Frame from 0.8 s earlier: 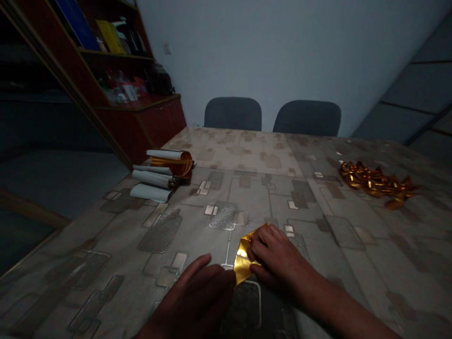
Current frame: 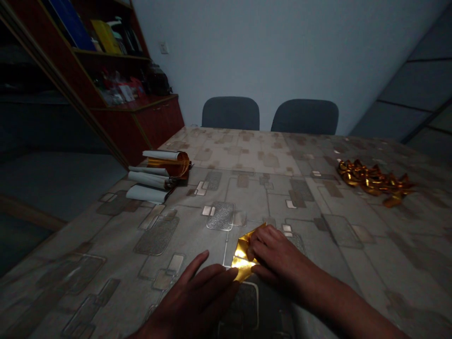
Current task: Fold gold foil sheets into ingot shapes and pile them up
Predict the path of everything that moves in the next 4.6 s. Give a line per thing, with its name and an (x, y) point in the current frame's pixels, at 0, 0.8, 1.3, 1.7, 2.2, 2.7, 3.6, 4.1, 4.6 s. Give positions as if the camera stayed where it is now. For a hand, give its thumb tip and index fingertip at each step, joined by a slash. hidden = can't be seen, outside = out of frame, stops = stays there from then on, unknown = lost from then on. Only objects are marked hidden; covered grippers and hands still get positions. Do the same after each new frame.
gold foil sheet: (244, 255) (247, 255) (252, 270) (253, 266) (253, 267) (251, 240) (248, 241) (249, 238) (253, 244)
left hand: (227, 327)/(239, 287) (250, 241)/(249, 243) (260, 254)/(250, 250) (259, 251)/(247, 245) (258, 249)/(256, 257) (250, 224)/(248, 231) (250, 227)/(238, 226) (248, 223)/(238, 223) (258, 252)/(259, 240)
right hand: (251, 263)/(251, 262) (257, 252)/(259, 255) (261, 242)/(261, 249) (264, 237)/(258, 235) (265, 237)/(266, 250) (261, 254)/(260, 214) (260, 248)/(260, 242) (261, 243)/(262, 231) (268, 240)/(264, 246)

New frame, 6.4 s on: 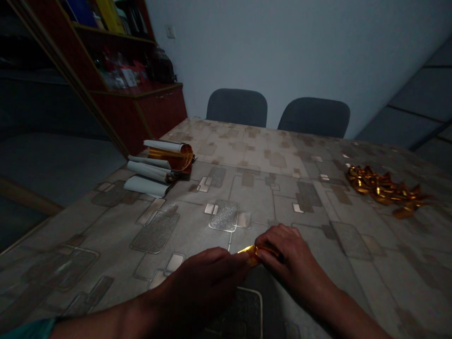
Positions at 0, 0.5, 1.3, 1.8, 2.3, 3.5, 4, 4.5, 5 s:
gold foil sheet: (251, 254) (248, 255) (248, 259) (250, 261) (250, 265) (257, 263) stops
left hand: (232, 278)/(253, 271) (232, 283)/(253, 277) (233, 277)/(258, 270) (231, 282)/(260, 274) (228, 287)/(258, 273) (232, 281)/(255, 281) (227, 289)/(258, 276) (222, 326)/(261, 281) (222, 307)/(252, 275)
right hand: (258, 250)/(259, 255) (253, 254)/(255, 258) (253, 253)/(253, 256) (259, 258)/(259, 261) (259, 259)/(261, 263) (261, 257)/(259, 235) (271, 287)/(257, 265) (279, 313)/(254, 271) (279, 311)/(253, 276)

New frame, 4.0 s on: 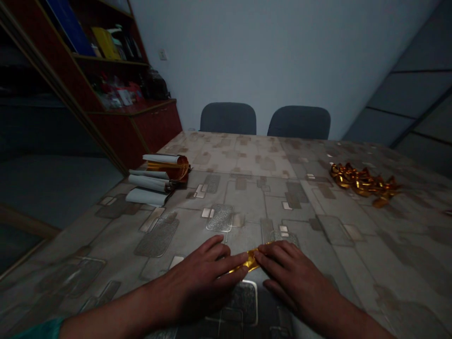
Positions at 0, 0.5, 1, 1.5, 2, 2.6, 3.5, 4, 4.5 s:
gold foil sheet: (251, 259) (251, 257) (250, 257) (242, 252) (241, 252) (249, 230) (245, 246) (244, 235) (241, 237)
left hand: (226, 284)/(253, 269) (222, 319)/(254, 272) (221, 302)/(247, 269) (223, 287)/(242, 263) (237, 253)/(236, 242) (244, 223)/(242, 214) (250, 239)/(238, 241) (245, 231)/(239, 229) (246, 236)/(235, 237)
right hand: (266, 280)/(252, 260) (274, 303)/(249, 265) (274, 301)/(248, 269) (265, 282)/(248, 259) (254, 249)/(248, 249) (256, 232)/(262, 233) (247, 240)/(254, 249) (252, 237)/(249, 233) (251, 243)/(253, 244)

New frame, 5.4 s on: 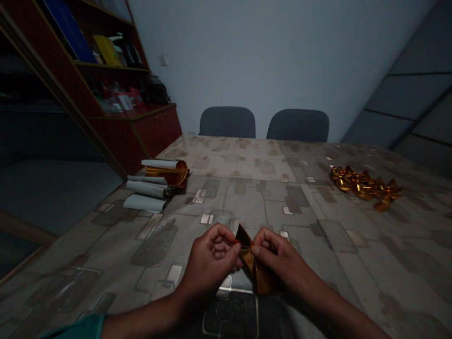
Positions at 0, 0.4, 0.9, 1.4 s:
gold foil sheet: (251, 261) (257, 267) (262, 307) (263, 325)
left hand: (245, 244)/(233, 245) (238, 243)/(244, 247) (247, 298)/(251, 310) (248, 314)/outside
right hand: (247, 247)/(257, 254) (256, 261)/(259, 259) (259, 297)/(261, 290) (266, 317)/(264, 307)

